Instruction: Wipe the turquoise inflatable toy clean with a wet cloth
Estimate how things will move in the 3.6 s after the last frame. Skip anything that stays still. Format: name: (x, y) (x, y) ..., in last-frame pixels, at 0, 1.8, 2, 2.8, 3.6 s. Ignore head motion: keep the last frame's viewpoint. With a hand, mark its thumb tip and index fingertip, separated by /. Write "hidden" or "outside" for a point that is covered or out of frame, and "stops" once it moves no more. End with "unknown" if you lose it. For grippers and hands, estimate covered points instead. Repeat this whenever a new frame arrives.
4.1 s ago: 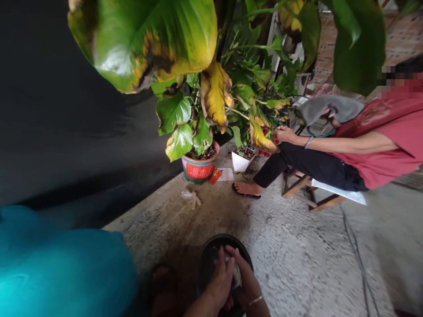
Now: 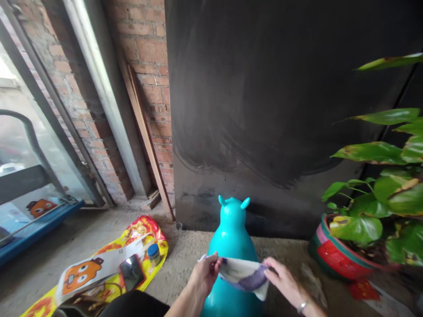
white cloth with purple stripes: (243, 275) (243, 275) (233, 281) (246, 286) (233, 278)
right hand: (265, 269)/(264, 272) (262, 253)/(256, 256) (259, 261)/(251, 263) (265, 262)/(257, 267) outside

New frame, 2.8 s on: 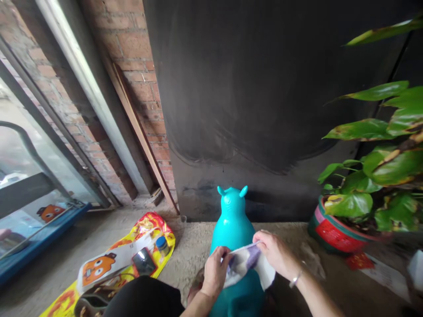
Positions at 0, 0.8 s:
white cloth with purple stripes: (246, 264) (236, 259)
left hand: (229, 255)/(231, 258) (223, 284)/(227, 282)
right hand: (262, 242)/(255, 246) (275, 301)/(265, 302)

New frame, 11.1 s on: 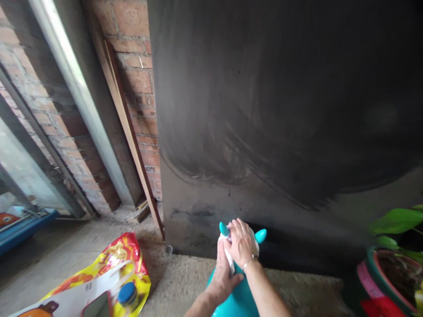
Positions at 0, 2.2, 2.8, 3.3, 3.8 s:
white cloth with purple stripes: (238, 244) outside outside outside outside
right hand: (225, 238)/(229, 224) outside outside outside outside

